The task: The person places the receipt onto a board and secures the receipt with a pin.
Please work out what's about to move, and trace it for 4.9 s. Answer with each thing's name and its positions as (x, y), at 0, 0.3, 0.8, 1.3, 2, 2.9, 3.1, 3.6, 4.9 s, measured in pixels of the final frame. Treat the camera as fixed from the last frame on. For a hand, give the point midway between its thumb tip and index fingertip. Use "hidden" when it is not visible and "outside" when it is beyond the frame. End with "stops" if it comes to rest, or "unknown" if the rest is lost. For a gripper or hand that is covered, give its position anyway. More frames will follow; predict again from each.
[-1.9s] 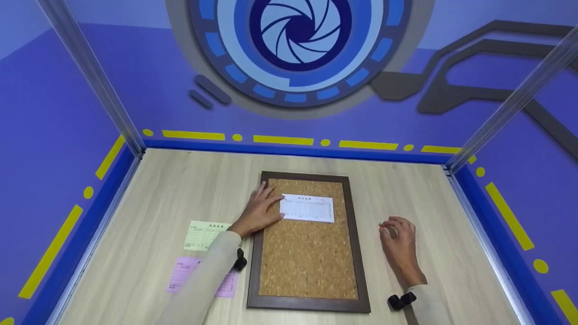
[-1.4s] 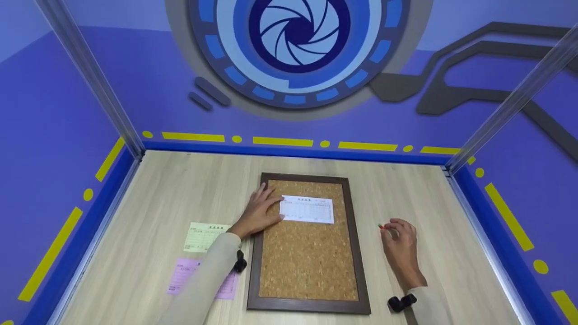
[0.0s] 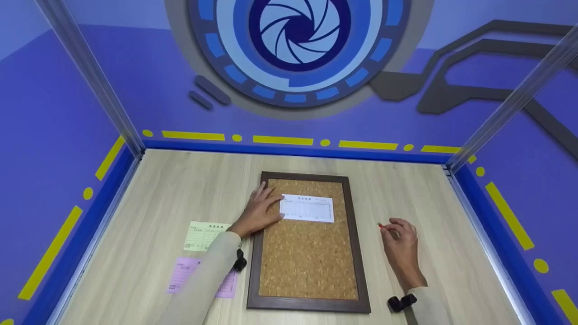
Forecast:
right hand: (385, 232) (385, 230) (385, 232) (382, 228) (372, 218) (349, 207) (346, 205) (343, 204) (334, 200)

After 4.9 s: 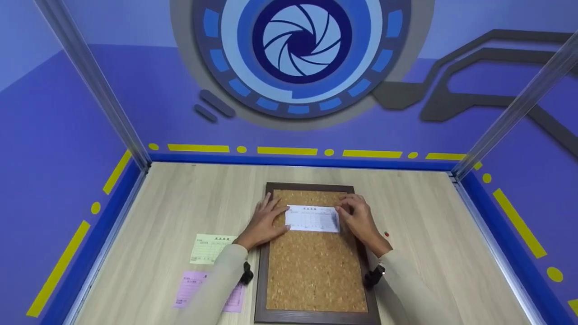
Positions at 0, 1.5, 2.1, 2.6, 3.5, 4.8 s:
right hand: (340, 210) (330, 213) (324, 213) (321, 211) (316, 209) (314, 210)

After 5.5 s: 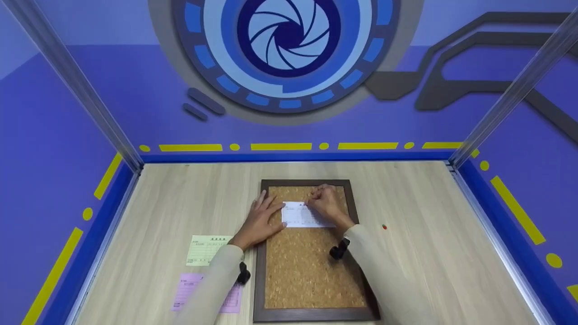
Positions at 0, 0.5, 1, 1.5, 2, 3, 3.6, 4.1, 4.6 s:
right hand: (313, 206) (312, 206) (311, 206) (310, 205) (310, 206) (311, 206) (316, 210) (324, 211) (334, 209)

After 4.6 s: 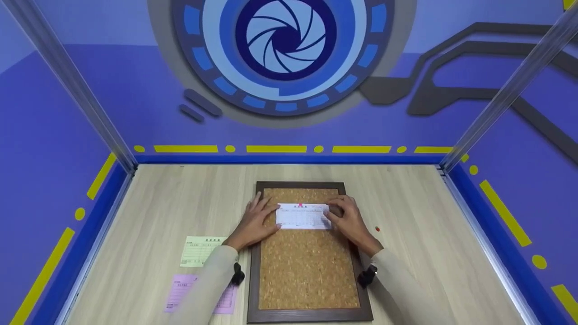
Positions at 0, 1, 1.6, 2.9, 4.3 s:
right hand: (328, 211) (342, 216) (345, 223) (350, 230) (350, 232)

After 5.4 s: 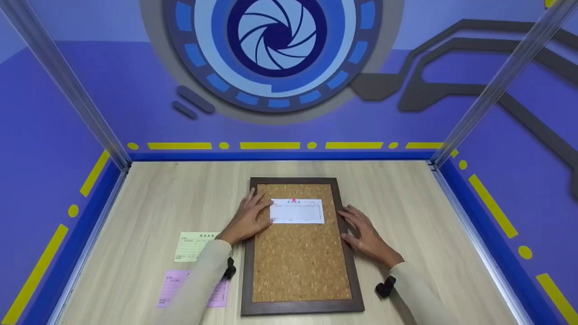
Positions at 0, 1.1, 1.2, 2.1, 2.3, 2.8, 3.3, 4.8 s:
left hand: (276, 213) (264, 208) (263, 208) (253, 212) (250, 214) (240, 216) (229, 219) (198, 225)

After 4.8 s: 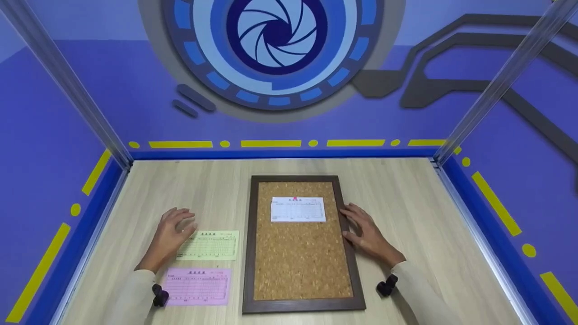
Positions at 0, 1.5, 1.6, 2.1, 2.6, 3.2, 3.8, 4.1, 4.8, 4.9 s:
left hand: (199, 223) (192, 230) (192, 229) (193, 236) stops

